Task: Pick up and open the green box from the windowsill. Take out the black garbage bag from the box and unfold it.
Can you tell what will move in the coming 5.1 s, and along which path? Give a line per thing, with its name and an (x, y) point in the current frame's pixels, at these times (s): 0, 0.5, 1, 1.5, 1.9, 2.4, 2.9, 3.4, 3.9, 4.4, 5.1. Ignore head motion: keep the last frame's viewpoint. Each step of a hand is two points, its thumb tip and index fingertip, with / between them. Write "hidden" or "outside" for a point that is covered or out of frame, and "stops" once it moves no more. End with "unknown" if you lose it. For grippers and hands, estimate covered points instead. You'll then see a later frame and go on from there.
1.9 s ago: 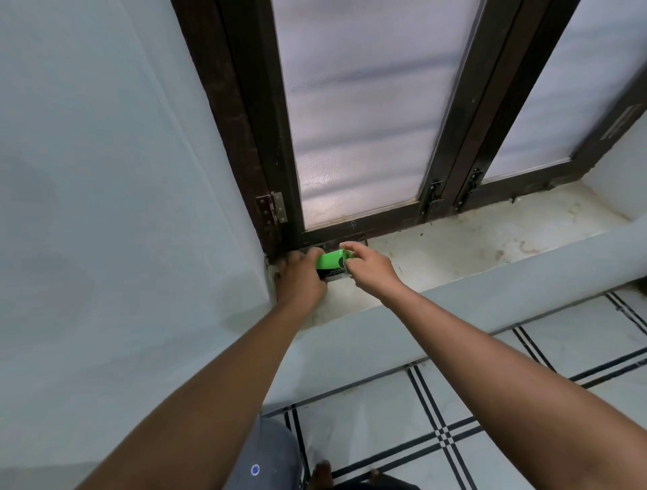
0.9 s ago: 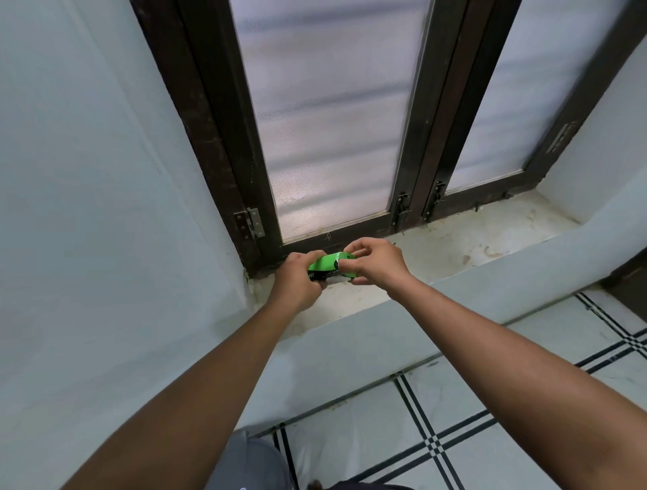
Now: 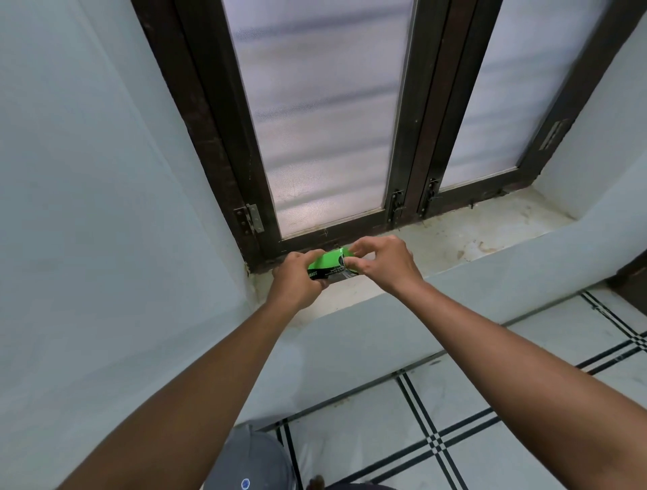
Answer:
green and black box: (327, 265) (328, 269) (323, 267) (344, 247) (312, 274) (267, 286) stops
roll of black garbage bags: hidden hidden hidden (370, 265) (357, 256) (318, 276) (313, 282) (297, 266) (315, 259) (292, 264) (302, 265)
black garbage bag: hidden hidden hidden hidden hidden (341, 264) (335, 264) (369, 253) (343, 251) (362, 266) (353, 291)
left hand: (327, 279)/(322, 249) (329, 279)/(325, 248) (328, 277)/(325, 247) (326, 245)/(337, 219) (308, 265)/(296, 252) (313, 244)/(326, 258) (326, 264)/(323, 262) (313, 265)/(311, 264) (330, 261)/(328, 255) (308, 265)/(307, 263) (324, 270)/(318, 260)
right hand: (345, 258)/(350, 251) (356, 249)/(356, 251) (357, 266)/(350, 265) (368, 255)/(362, 257) (364, 263)/(359, 269) (367, 270)/(360, 257) (323, 253)/(338, 269) (388, 246)/(392, 250) (319, 251)/(342, 251) (371, 270)/(372, 262) (357, 278)/(346, 263)

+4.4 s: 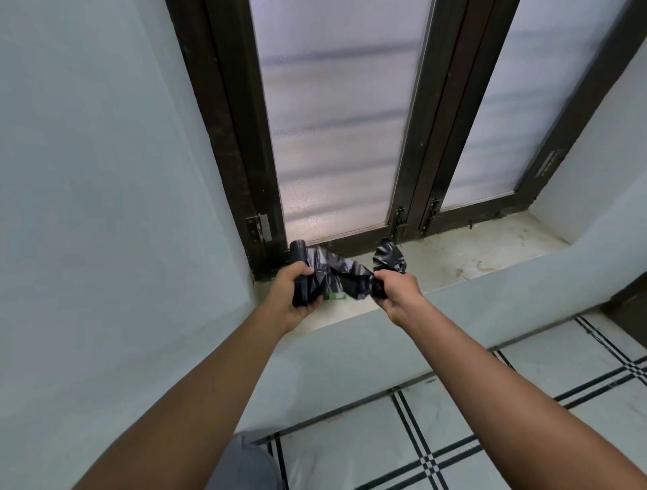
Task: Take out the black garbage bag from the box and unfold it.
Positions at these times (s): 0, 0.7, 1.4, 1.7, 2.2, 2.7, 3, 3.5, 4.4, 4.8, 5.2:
roll of black garbage bags: (299, 273) (309, 274) (303, 282) (306, 288) (311, 294) (315, 293) (317, 297) (313, 299) (319, 273) (297, 271) (311, 285)
black garbage bag: (366, 278) (357, 303) (376, 290) (380, 300) (368, 311) (362, 315) (365, 314) (365, 315) (358, 323) (358, 305) (363, 298)
left hand: (315, 275)/(313, 273) (330, 280)/(324, 270) (321, 278)/(318, 274) (323, 284)/(323, 280) (333, 289)/(329, 282) (336, 284)/(332, 280) (337, 293)/(336, 287) (333, 294)/(334, 285) (327, 273)/(326, 279) (304, 266)/(301, 267) (319, 266)/(311, 268)
right hand: (374, 282)/(375, 275) (361, 289)/(351, 274) (386, 283)/(374, 261) (383, 280)/(377, 284) (349, 292)/(352, 285) (339, 286)/(349, 277) (343, 285)/(351, 280) (342, 283)/(343, 284) (345, 290)/(343, 295) (373, 290)/(368, 286) (370, 308)/(364, 291)

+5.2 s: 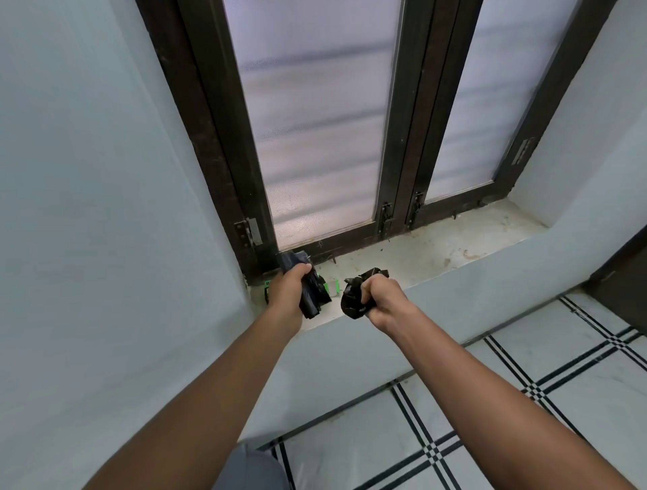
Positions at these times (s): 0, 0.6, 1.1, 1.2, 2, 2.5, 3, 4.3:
green and black box: (269, 292) (269, 292) (269, 292) (269, 292) (269, 292) (302, 283) (316, 268) (306, 266)
roll of black garbage bags: (304, 285) (312, 273) (329, 265) (334, 263) (354, 249) (355, 257) (356, 256) hidden
black garbage bag: (357, 293) (356, 252) (374, 254) stops
left hand: (312, 265)/(303, 268) (313, 264)/(294, 258) (316, 260)/(314, 259) (321, 257)/(320, 256) (338, 239)/(339, 241) (320, 278)/(325, 277) (314, 249)/(310, 256) (298, 260)/(296, 255)
right hand: (364, 303)/(357, 287) (363, 264)/(370, 257) (382, 260)/(377, 254) (382, 262)/(377, 255) (361, 223)/(347, 243) (363, 264)/(354, 253) (366, 262)/(359, 252) (302, 242)/(299, 245)

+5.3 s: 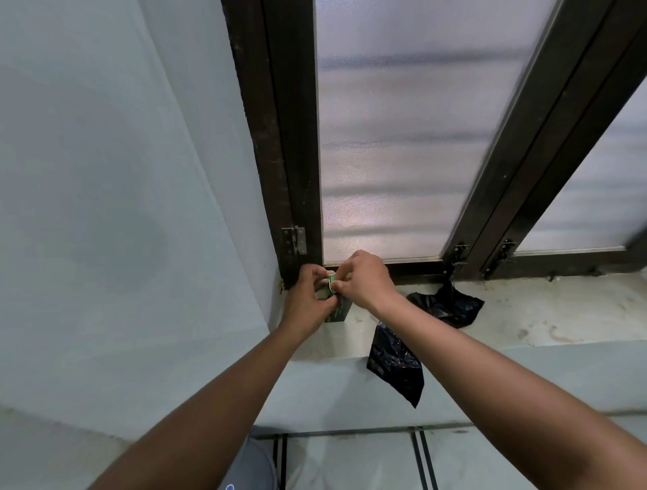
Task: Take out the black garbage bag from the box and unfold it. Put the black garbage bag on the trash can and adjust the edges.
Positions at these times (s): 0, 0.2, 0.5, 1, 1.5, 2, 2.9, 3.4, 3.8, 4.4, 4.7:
green and black box: (337, 301) (335, 295) (332, 287) (324, 294) (328, 301) (313, 310) stops
black garbage bag: (417, 311) (417, 311) (417, 311) (417, 311) (425, 316) (414, 328) (337, 464) outside hidden hidden hidden
left hand: (339, 297)/(325, 275) (335, 302)/(322, 283) (329, 305)/(324, 284) (300, 306)/(313, 282) (308, 313)/(321, 285) (368, 321)/(360, 304) (343, 415)/(338, 409) (289, 446)/(285, 476) outside outside outside
right hand: (334, 280)/(337, 278) (326, 285)/(331, 283) (341, 286)/(340, 290) (365, 308)/(353, 293) (386, 333)/(378, 329) (385, 296)/(388, 299) (406, 354)/(431, 356) outside outside outside outside

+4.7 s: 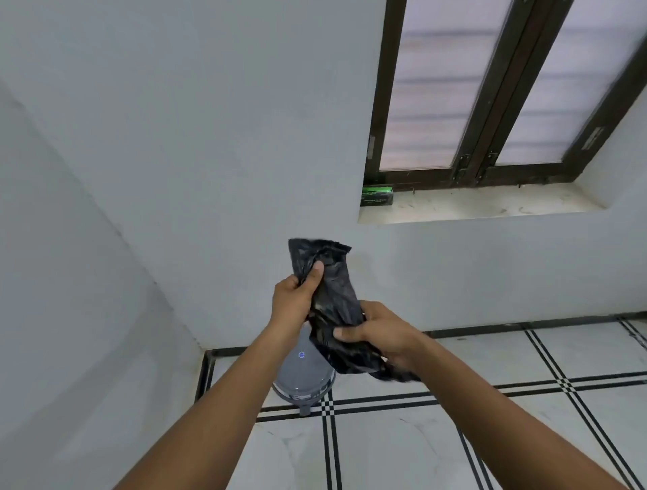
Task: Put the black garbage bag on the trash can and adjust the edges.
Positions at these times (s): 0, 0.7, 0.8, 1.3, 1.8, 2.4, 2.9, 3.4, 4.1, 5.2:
black garbage bag: (337, 315) (272, 304) (273, 306) (284, 337) (290, 333) (288, 334) (290, 312) (335, 319) (334, 311) (260, 370)
left hand: (326, 263)/(326, 276) (304, 354)/(306, 344) (295, 341)/(296, 338) (281, 294)/(293, 330) (254, 294)/(262, 315) (266, 314)/(259, 290) (264, 323)/(263, 266) (276, 334)/(286, 313) (264, 334)/(257, 316) (201, 365)/(205, 351)
right hand: (332, 330)/(329, 316) (304, 316)/(317, 304) (311, 317)/(325, 307) (303, 308)/(300, 315) (329, 325)/(312, 318) (351, 315)/(326, 317) (329, 318)/(298, 311) (356, 295)/(380, 278) (399, 301)/(398, 259) (318, 349)/(326, 343)

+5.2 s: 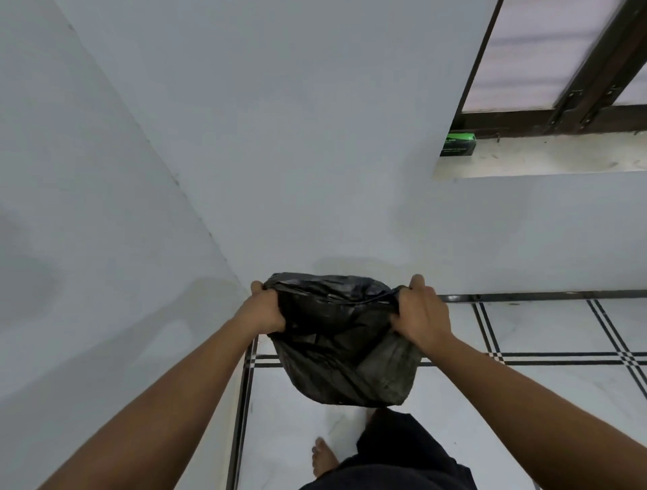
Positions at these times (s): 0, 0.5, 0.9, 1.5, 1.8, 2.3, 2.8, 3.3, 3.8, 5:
black garbage bag: (339, 333) (321, 287) (330, 287) (343, 304) (342, 305) (342, 301) (345, 315) (347, 318) (352, 328) (352, 306)
left hand: (276, 323)/(278, 309) (274, 307)/(276, 285) (285, 302)/(291, 286) (310, 313)/(306, 308) (312, 319)/(311, 308) (315, 302)/(310, 285) (334, 323)/(326, 305) (317, 337)/(319, 321) (321, 343)/(325, 324) (324, 294)/(329, 287)
right hand: (396, 315)/(405, 309) (381, 295)/(369, 293) (371, 288)/(380, 293) (375, 299)/(377, 286) (370, 306)/(373, 295) (368, 303)/(369, 293) (372, 326)/(369, 308) (375, 326)/(372, 315) (388, 336)/(391, 315) (373, 297)/(368, 293)

